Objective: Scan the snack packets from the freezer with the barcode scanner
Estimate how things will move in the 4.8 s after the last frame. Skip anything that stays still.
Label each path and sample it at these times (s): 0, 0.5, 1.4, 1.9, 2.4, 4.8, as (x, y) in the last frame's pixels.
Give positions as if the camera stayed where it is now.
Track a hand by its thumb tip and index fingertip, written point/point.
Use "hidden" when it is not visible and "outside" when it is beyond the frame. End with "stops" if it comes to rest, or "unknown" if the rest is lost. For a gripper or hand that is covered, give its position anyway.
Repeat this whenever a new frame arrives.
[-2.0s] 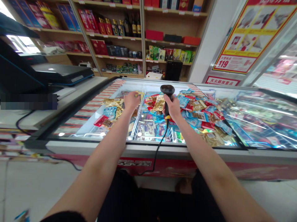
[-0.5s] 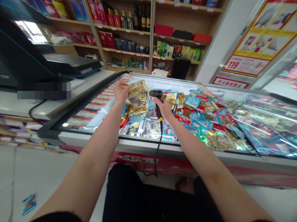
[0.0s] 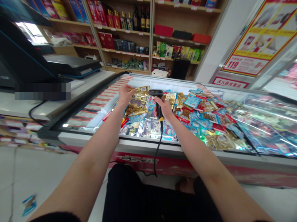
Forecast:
black corded barcode scanner: (158, 101) (157, 100) (157, 101) (157, 100) (174, 95) (155, 104)
gold snack packet: (141, 91) (141, 92) (141, 93) (141, 93) (157, 88) hidden
light blue snack packet: (122, 108) (122, 108) (122, 108) (122, 108) (122, 108) (131, 104)
left hand: (135, 91)/(131, 89) (136, 92)/(133, 90) (136, 93)/(134, 91) (137, 93)/(135, 91) (148, 90)/(145, 89) (135, 105)/(128, 101)
right hand: (153, 94)/(155, 102) (152, 95)/(154, 103) (152, 95)/(154, 103) (152, 95)/(154, 103) (169, 91)/(171, 99) (148, 99)/(151, 105)

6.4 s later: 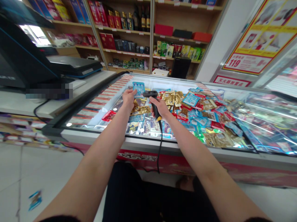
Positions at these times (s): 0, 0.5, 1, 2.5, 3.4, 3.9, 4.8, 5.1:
black corded barcode scanner: (153, 101) (154, 101) (154, 101) (181, 95) (182, 94) (153, 100) stops
light blue snack packet: (138, 88) (138, 88) (137, 88) (166, 91) (178, 97) stops
gold snack packet: hidden hidden hidden hidden hidden (134, 100) (141, 95) (140, 96)
left hand: (137, 90)/(133, 91) (137, 91)/(133, 91) (137, 92)/(132, 91) (163, 93)/(157, 88) (153, 100)/(150, 96) (138, 102)/(127, 97) (141, 93)/(137, 91) (141, 91)/(138, 90)
right hand: (148, 95)/(150, 104) (148, 95)/(150, 103) (149, 94)/(150, 103) (179, 86)/(177, 95) (177, 88)/(179, 96) (146, 96)/(151, 102) (150, 96)/(152, 101) (150, 95)/(152, 103)

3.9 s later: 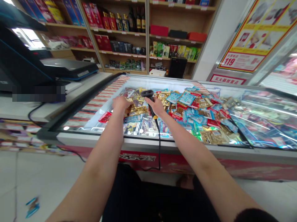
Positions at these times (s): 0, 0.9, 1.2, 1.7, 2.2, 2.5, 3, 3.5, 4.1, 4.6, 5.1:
black corded barcode scanner: (149, 101) (152, 101) (151, 101) (150, 102) (150, 102) (150, 102) (150, 102) (150, 102) (165, 98) (191, 94) (184, 97)
gold snack packet: (130, 101) (137, 96) (137, 96) (136, 97) (136, 97) (135, 96) (135, 96) (135, 96) (149, 92) (176, 94) (170, 96)
left hand: (135, 102)/(124, 99) (138, 94)/(133, 92) (138, 92)/(134, 90) (137, 92)/(133, 91) (136, 92)/(132, 92) (136, 93)/(132, 92) (135, 93)/(131, 91) (135, 93)/(131, 91) (150, 93)/(145, 87) (172, 93)/(171, 90) (165, 99)/(164, 96)
right hand: (143, 97)/(148, 103) (146, 96)/(149, 102) (146, 96)/(148, 103) (146, 97)/(147, 104) (146, 96)/(147, 105) (145, 96)/(147, 105) (146, 96)/(147, 104) (145, 96)/(147, 105) (161, 91)/(162, 99) (189, 87)/(188, 95) (182, 89)/(181, 97)

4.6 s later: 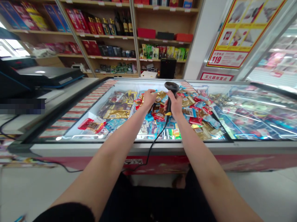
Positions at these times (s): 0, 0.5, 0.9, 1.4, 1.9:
black corded barcode scanner: (170, 94) (164, 98) (146, 100) (132, 103) (132, 105)
gold snack packet: (120, 114) (120, 114) (122, 114) (120, 104) (113, 97)
left hand: (156, 94)/(156, 92) (149, 101)/(149, 98) (126, 118)/(127, 108) (125, 111)/(120, 106) (121, 98)/(115, 98)
right hand: (167, 88)/(168, 96) (161, 91)/(162, 99) (140, 95)/(145, 102) (124, 99)/(131, 106) (125, 99)/(131, 106)

